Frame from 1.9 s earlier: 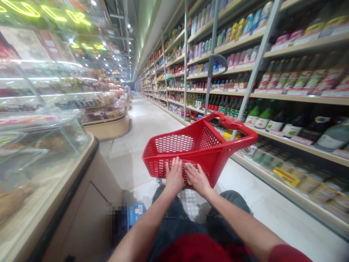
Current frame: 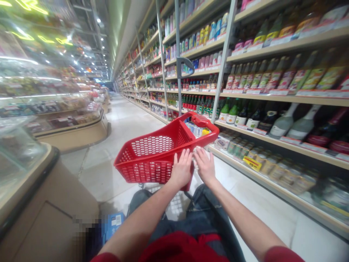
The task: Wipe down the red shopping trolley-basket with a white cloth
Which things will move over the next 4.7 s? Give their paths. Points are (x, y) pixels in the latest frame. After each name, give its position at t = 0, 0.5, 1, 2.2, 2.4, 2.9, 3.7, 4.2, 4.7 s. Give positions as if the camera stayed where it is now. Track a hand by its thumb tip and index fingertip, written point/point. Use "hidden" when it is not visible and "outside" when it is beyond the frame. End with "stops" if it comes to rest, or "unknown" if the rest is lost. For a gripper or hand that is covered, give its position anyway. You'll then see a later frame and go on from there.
red shopping trolley: (164, 153) (164, 153) (168, 155) (170, 151) (169, 150) (167, 150) (166, 150) (170, 146) (173, 146)
white cloth: (196, 158) (205, 146) (197, 140) (170, 153) (172, 150) (157, 156) (159, 159) (171, 158) (176, 161)
left hand: (187, 167)/(191, 153) (195, 161)/(199, 149) (168, 169)/(164, 154) (153, 174)/(151, 160) (146, 176)/(143, 162) (144, 178)/(139, 164) (150, 180)/(146, 167) (156, 176)/(155, 164) (155, 172)/(156, 166)
right hand: (198, 161)/(193, 151) (207, 150)/(203, 139) (195, 143)/(194, 137) (171, 155)/(168, 150) (171, 152)/(170, 148) (159, 159)/(156, 154) (160, 161)/(157, 156) (172, 162)/(168, 155) (177, 167)/(173, 159)

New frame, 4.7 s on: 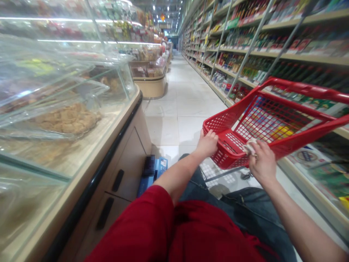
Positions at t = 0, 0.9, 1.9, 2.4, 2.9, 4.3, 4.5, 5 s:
red shopping trolley: (259, 127) (256, 126) (250, 125) (252, 124) (260, 120) (259, 122) (256, 123) (252, 125)
white cloth: (251, 147) (256, 149) (243, 147) (246, 148) (250, 153) (237, 137) (230, 140) (222, 137)
left hand: (217, 145)/(219, 139) (225, 152)/(228, 140) (220, 153)/(224, 139) (223, 151)/(227, 138) (247, 156)/(250, 147) (228, 139)/(235, 134) (226, 139)/(232, 134) (217, 139)/(223, 133)
right hand: (250, 154)/(248, 142) (255, 153)/(252, 144) (244, 156)/(240, 145) (244, 157)/(244, 144) (250, 164)/(255, 148) (253, 166)/(253, 151) (253, 167)/(253, 152) (253, 167)/(251, 154)

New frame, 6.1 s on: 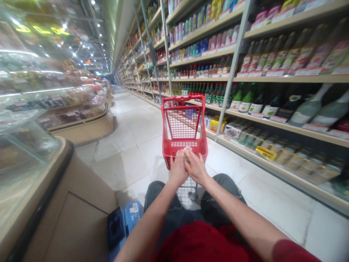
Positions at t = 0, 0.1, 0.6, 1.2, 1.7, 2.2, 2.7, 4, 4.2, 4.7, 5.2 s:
red shopping trolley: (184, 133) (184, 133) (184, 135) (184, 134) (184, 134) (181, 130) (174, 132) (174, 132) (174, 132) (177, 134) (179, 133)
white cloth: (187, 151) (183, 155) (198, 153) (197, 155) (199, 152) (190, 145) (180, 156) (173, 173) (175, 172) (171, 155) (177, 156)
left hand: (184, 165)/(183, 151) (182, 168)/(180, 152) (175, 168)/(178, 155) (177, 167)/(179, 154) (178, 164)/(180, 152) (179, 153)/(179, 146) (183, 157)/(182, 155) (173, 172)/(173, 170) (175, 173)/(174, 170) (168, 169)/(168, 166) (172, 176)/(171, 166)
right hand: (186, 162)/(184, 152) (181, 162)/(181, 153) (200, 159)/(194, 155) (196, 159)/(193, 151) (201, 159)/(196, 151) (191, 143)/(192, 139) (186, 160)/(185, 154) (175, 180)/(171, 166) (177, 179)/(173, 165) (173, 166)/(166, 161) (180, 167)/(173, 163)

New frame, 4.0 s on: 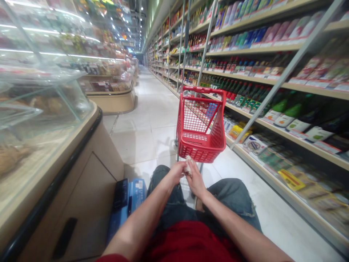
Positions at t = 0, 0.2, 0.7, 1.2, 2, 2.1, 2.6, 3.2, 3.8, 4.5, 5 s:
red shopping trolley: (201, 127) (201, 127) (204, 128) (206, 127) stops
white cloth: (188, 166) (190, 166) (190, 148) (196, 150) (207, 165) (211, 161) (213, 161) (197, 149) (185, 148) (200, 162) (206, 162)
left hand: (189, 165)/(189, 163) (190, 166)/(190, 163) (184, 160)/(183, 157) (185, 168)/(186, 158) (197, 172)/(200, 158) (198, 172)/(201, 158) (197, 171)/(201, 158) (185, 165)/(186, 151) (178, 163)/(178, 149) (190, 169)/(193, 156) (199, 171)/(203, 158)
right hand: (188, 173)/(187, 159) (189, 173)/(190, 158) (190, 159)/(184, 152) (195, 162)/(190, 156) (207, 172)/(201, 166) (211, 172)/(205, 164) (213, 171)/(207, 163) (196, 163)/(192, 154) (184, 160)/(180, 153) (201, 170)/(195, 164) (207, 170)/(201, 163)

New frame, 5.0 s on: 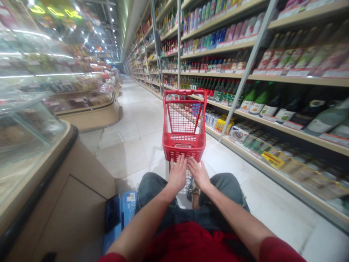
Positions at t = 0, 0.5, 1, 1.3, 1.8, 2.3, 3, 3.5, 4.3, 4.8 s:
red shopping trolley: (184, 129) (184, 129) (185, 130) (184, 130) (183, 132) (180, 133) (181, 131) (177, 127) (184, 124) (184, 122)
white cloth: (190, 161) (197, 162) (200, 167) (201, 150) (201, 152) (203, 154) (196, 152) (194, 148) (193, 146) (188, 142)
left hand: (184, 172)/(186, 158) (192, 172)/(196, 160) (187, 166)/(190, 153) (171, 156)/(172, 145) (174, 161)/(176, 151) (174, 161)/(175, 151) (176, 162)/(175, 150) (176, 161)/(177, 148) (176, 158)/(177, 146) (178, 154)/(178, 143)
right hand: (193, 169)/(185, 164) (200, 169)/(192, 162) (203, 169)/(196, 160) (203, 155)/(198, 145) (203, 157)/(199, 148) (201, 156)/(200, 147) (197, 158)/(195, 147) (196, 155)/(192, 144) (194, 152)/(190, 142) (186, 149)/(185, 141)

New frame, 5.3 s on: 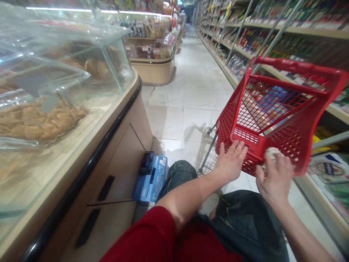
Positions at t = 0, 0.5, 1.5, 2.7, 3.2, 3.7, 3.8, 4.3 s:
red shopping trolley: (268, 122) (269, 118) (277, 121) (258, 124) (263, 120) (268, 118) (268, 119) (272, 120)
white cloth: (272, 156) (278, 156) (277, 163) (248, 148) (271, 159) (282, 164) (278, 163) (287, 164)
left hand: (241, 161)/(246, 147) (242, 159)/(248, 145) (267, 167)/(274, 163) (243, 152)/(252, 150) (264, 162)/(274, 162) (278, 169)/(287, 167) (272, 167)/(280, 165) (282, 171)/(288, 168)
right hand: (258, 165)/(264, 155) (270, 172)/(274, 155) (279, 185)/(289, 167) (273, 179)/(283, 161) (287, 172)/(295, 161) (293, 175)/(297, 163) (292, 175)/(295, 164) (292, 174)/(291, 164)

